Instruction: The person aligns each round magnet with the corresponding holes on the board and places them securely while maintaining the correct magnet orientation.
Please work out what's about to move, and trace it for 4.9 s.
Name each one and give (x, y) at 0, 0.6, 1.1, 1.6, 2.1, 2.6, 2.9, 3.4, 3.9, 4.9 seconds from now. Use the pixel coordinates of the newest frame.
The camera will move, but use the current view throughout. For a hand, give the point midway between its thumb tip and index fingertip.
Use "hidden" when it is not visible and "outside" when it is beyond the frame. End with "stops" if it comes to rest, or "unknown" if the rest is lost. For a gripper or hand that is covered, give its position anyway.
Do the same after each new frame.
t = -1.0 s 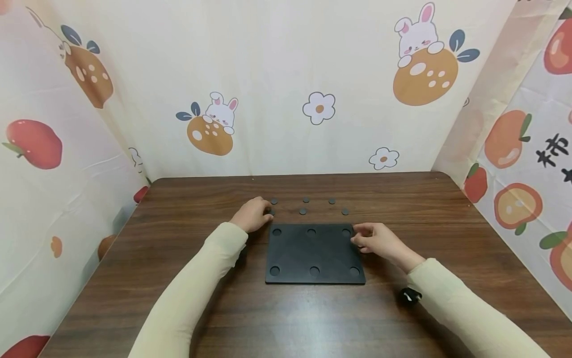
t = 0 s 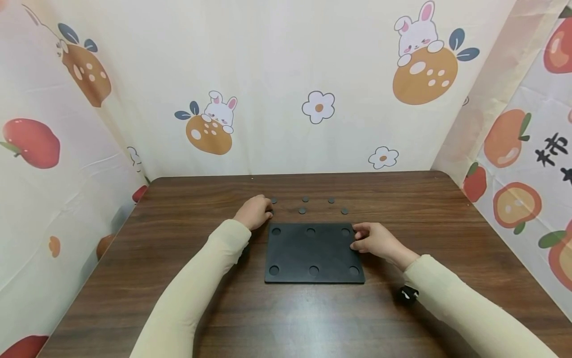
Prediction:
small round dark magnet: (272, 212) (271, 212) (270, 213) (270, 215) (269, 219) (271, 226) (274, 228) (277, 230) stops
left hand: (272, 214) (271, 216) (270, 217) (269, 218) (269, 222) (273, 228) (274, 230) stops

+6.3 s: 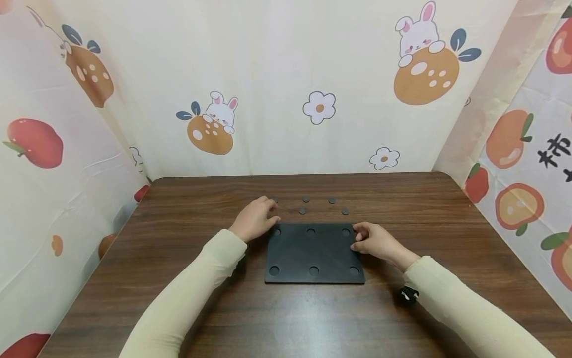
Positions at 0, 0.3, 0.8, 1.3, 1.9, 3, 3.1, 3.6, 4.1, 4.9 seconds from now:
left hand: (278, 215) (278, 207) (275, 199) (274, 199) (275, 202) (275, 204) (275, 205) (275, 206) (275, 208) (277, 214)

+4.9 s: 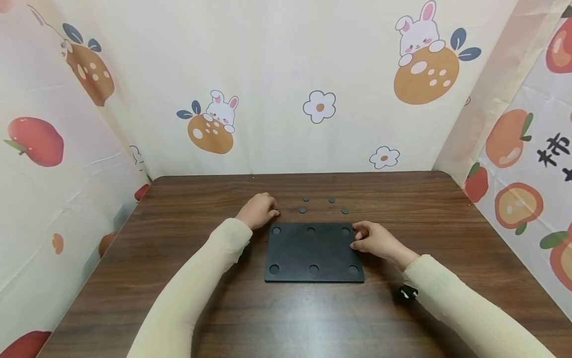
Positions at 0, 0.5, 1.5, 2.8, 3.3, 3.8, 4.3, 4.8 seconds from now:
small round dark magnet: (277, 211) (277, 218) (278, 231) (276, 263) (275, 269) stops
left hand: (277, 213) (277, 220) (277, 235) (273, 267) (273, 273) stops

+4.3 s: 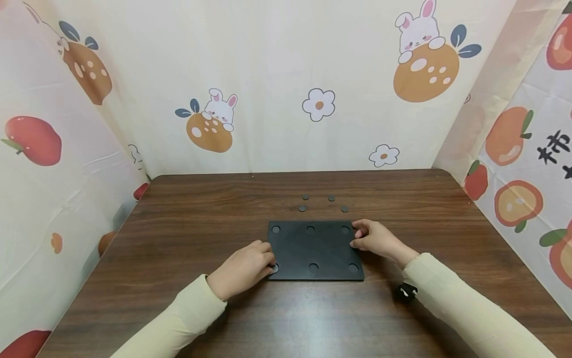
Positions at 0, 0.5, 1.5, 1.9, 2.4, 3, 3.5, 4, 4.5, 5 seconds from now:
left hand: (272, 272) (272, 271) (278, 263) (283, 243) (291, 218) (295, 207) (296, 206) (302, 210) stops

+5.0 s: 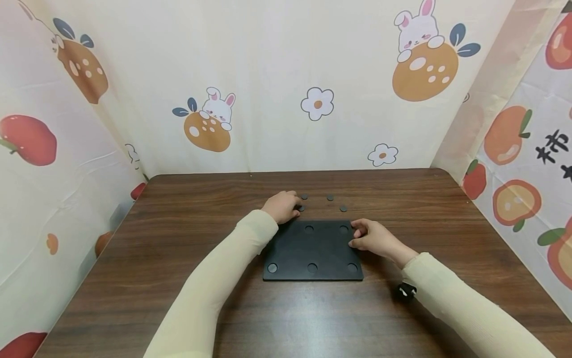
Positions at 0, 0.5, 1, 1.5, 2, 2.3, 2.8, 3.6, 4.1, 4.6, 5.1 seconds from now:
small round dark magnet: (301, 209) (300, 210) (299, 212) (298, 214) (300, 216) (302, 219) (309, 224) (311, 228) stops
left hand: (303, 210) (302, 213) (299, 216) (299, 219) (302, 221) (304, 222) (309, 227) (311, 231) stops

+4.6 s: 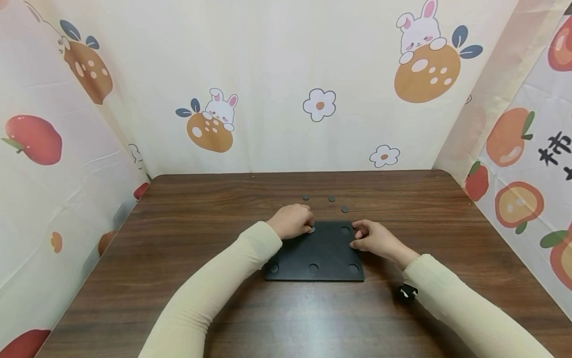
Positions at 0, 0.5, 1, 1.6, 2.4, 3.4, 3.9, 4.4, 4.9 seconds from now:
left hand: (313, 232) (312, 232) (313, 232) (302, 224) (274, 227) (270, 246) stops
right hand: (353, 237) (353, 237) (353, 237) (353, 237) (353, 237) (353, 237) (353, 236) (352, 232) (354, 223)

